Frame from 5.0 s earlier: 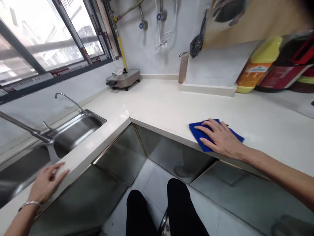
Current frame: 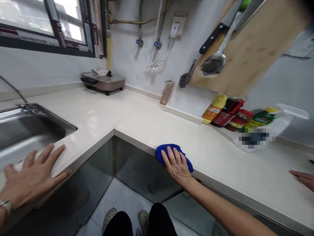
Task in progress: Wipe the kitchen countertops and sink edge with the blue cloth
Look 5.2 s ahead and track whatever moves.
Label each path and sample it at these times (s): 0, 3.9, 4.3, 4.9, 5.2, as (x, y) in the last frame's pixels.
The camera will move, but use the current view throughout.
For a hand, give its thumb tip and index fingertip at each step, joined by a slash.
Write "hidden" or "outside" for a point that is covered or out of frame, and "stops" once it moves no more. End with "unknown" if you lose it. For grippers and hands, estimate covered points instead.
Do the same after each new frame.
blue cloth: (172, 156) (261, 194) (306, 219) (230, 184) (189, 164)
right hand: (166, 162)/(161, 151) (252, 203)/(259, 189) (293, 225)/(311, 213) (219, 190)/(225, 176) (180, 171)/(181, 158)

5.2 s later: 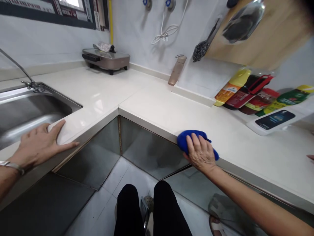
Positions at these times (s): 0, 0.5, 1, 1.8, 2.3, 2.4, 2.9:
blue cloth: (195, 143) (167, 145) (168, 153) (131, 130) (159, 145) (154, 141) (128, 132)
left hand: (78, 139)/(65, 121) (78, 140)/(62, 122) (80, 141)/(66, 122) (79, 144)/(66, 123) (81, 143)/(67, 123) (81, 143)/(68, 123) (82, 146)/(67, 123)
right hand: (184, 150)/(186, 136) (171, 154)/(160, 150) (173, 161)/(160, 158) (137, 136)/(127, 128) (162, 152)/(153, 141) (157, 149)/(148, 138) (129, 141)/(122, 134)

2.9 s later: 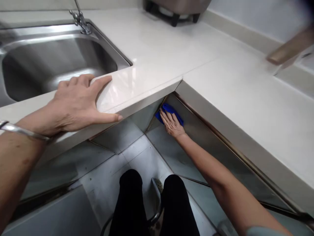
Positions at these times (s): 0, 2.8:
blue cloth: (168, 115) (290, 229)
left hand: (122, 118)/(108, 78) (286, 204)/(236, 166)
right hand: (166, 125)/(160, 114) outside/(282, 226)

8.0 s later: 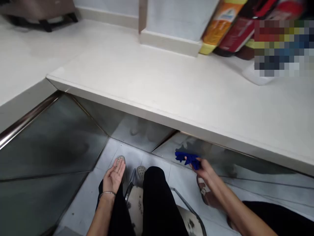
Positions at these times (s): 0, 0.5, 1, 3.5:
blue cloth: hidden (156, 156) (152, 155) (92, 127)
left hand: (115, 168)/(115, 160) (111, 171)/(115, 163) (120, 170)/(122, 162) unknown

